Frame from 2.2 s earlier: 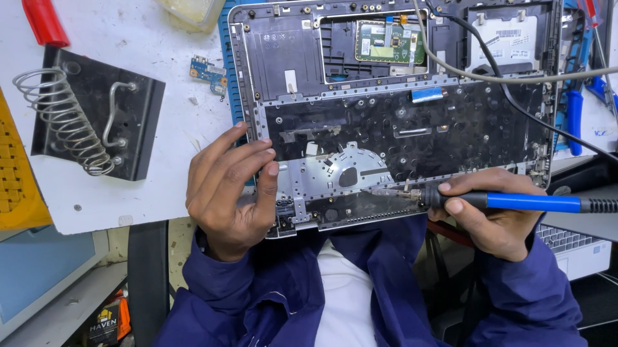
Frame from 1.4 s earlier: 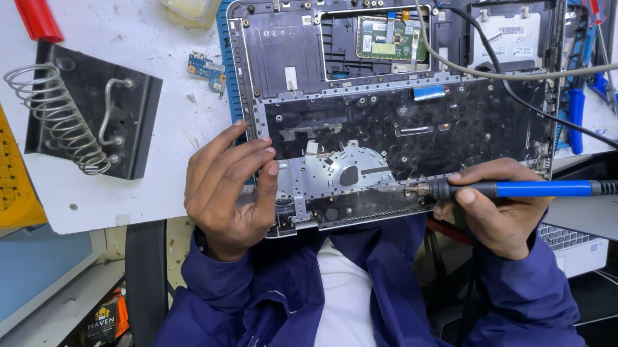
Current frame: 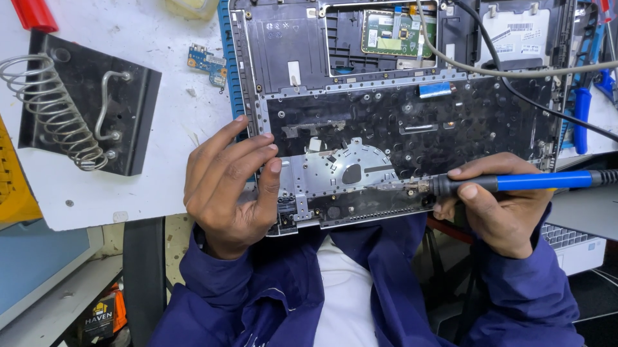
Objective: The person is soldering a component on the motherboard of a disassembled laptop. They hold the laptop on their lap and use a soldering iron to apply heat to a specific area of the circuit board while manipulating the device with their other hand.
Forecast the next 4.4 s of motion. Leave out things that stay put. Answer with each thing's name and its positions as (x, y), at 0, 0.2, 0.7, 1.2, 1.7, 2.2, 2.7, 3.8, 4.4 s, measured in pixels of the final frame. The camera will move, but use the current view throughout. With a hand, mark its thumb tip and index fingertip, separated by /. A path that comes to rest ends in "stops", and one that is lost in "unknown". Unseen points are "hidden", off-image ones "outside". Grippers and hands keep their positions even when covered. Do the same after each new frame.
blue soldering iron: (495, 183) (495, 185) (498, 190) (493, 189) (497, 189) (494, 198) stops
right hand: (461, 186)/(456, 172) (459, 188)/(457, 174) (463, 194)/(457, 179) (460, 193)/(457, 177) (464, 192)/(458, 177) (457, 198)/(457, 182) (459, 196)/(459, 182) (458, 194)/(457, 178) (456, 200)/(453, 183)

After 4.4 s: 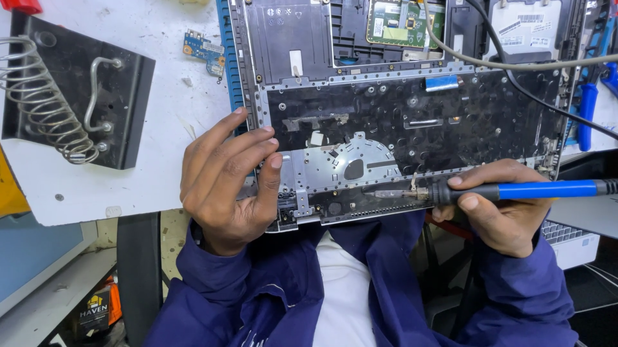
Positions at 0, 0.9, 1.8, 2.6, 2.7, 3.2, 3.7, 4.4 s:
blue soldering iron: (496, 192) (493, 188) outside outside outside outside (609, 231) (510, 205)
left hand: (274, 152)/(275, 145) (274, 151)/(274, 146) (280, 167)/(278, 159) (280, 167)/(275, 154) (278, 168)/(275, 156) (277, 169)/(274, 158) (276, 164)/(276, 159) (274, 150)/(277, 144)
right hand: (460, 197)/(457, 179) (457, 191)/(456, 176) outside outside outside outside (567, 223)/(557, 196) (469, 208)/(476, 193)

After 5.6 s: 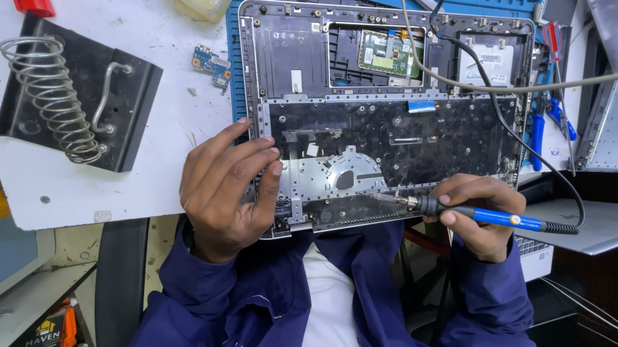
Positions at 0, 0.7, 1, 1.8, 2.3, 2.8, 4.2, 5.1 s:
blue soldering iron: (472, 213) (472, 213) (471, 213) (472, 214) (471, 214) (471, 215) (484, 206) (465, 213)
right hand: (439, 215)/(447, 202) (440, 215)/(446, 201) (439, 214)/(447, 201) (440, 215)/(448, 202) (439, 214)/(447, 201) (439, 215)/(447, 201) (470, 217)/(454, 195) (436, 215)/(436, 198)

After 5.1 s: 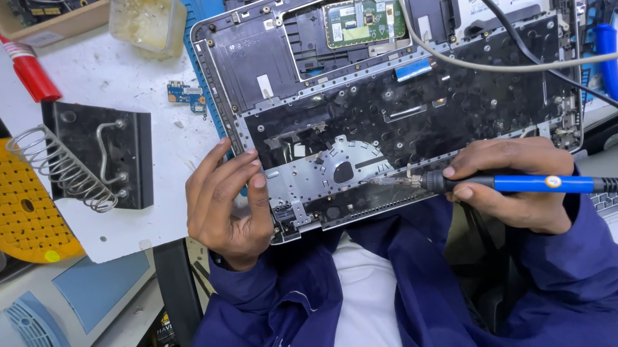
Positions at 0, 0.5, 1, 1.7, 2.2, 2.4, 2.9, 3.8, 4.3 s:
blue soldering iron: (492, 183) (494, 183) (495, 182) (495, 181) (496, 183) (510, 189) (485, 190) (484, 187) (466, 191)
left hand: (256, 172)/(258, 165) (256, 171)/(258, 165) (257, 172)/(258, 166) (256, 171)/(258, 164) (256, 172)/(258, 165) (255, 173)/(257, 166) (251, 172)/(254, 167) (244, 175)/(248, 171) (244, 176)/(248, 170)
right hand: (456, 191)/(454, 171) (457, 190)/(455, 172) (459, 190)/(456, 172) (459, 191)/(456, 170) (463, 192)/(456, 170) (485, 200)/(476, 172) (444, 204)/(449, 179) (442, 200)/(450, 185) (423, 196)/(433, 178)

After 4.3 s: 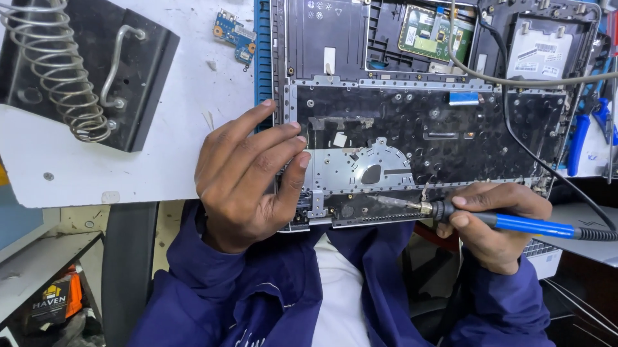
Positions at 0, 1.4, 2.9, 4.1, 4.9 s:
blue soldering iron: (492, 221) (492, 224) (483, 234) (486, 227) (485, 226)
right hand: (450, 216)/(460, 202) (451, 215)/(463, 207) (442, 221)/(454, 216) (451, 217)/(457, 207) (451, 224)/(450, 204)

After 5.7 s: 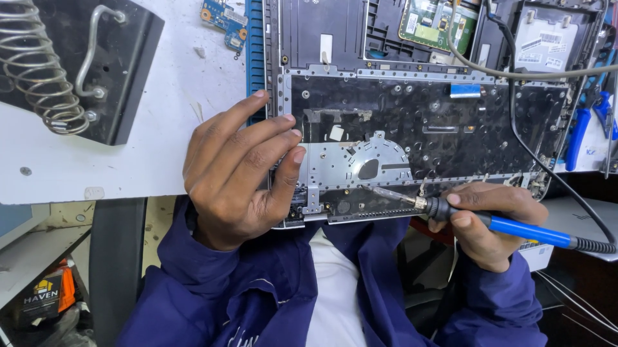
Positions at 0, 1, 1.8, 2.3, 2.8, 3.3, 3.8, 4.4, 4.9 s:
blue soldering iron: (488, 222) (489, 230) (482, 231) (494, 226) (573, 217) outside outside outside outside
left hand: (298, 143)/(298, 137) (298, 143)/(298, 136) (297, 144)/(297, 137) (297, 145)/(298, 138) (302, 149)/(304, 143) (311, 166)/(309, 156) (300, 160)/(297, 145) (300, 162)/(299, 149) (300, 164)/(300, 153)
right hand: (457, 216)/(458, 200) (453, 218)/(461, 211) (445, 215)/(452, 211) (463, 222)/(464, 206) (553, 205)/(544, 193) outside outside outside outside

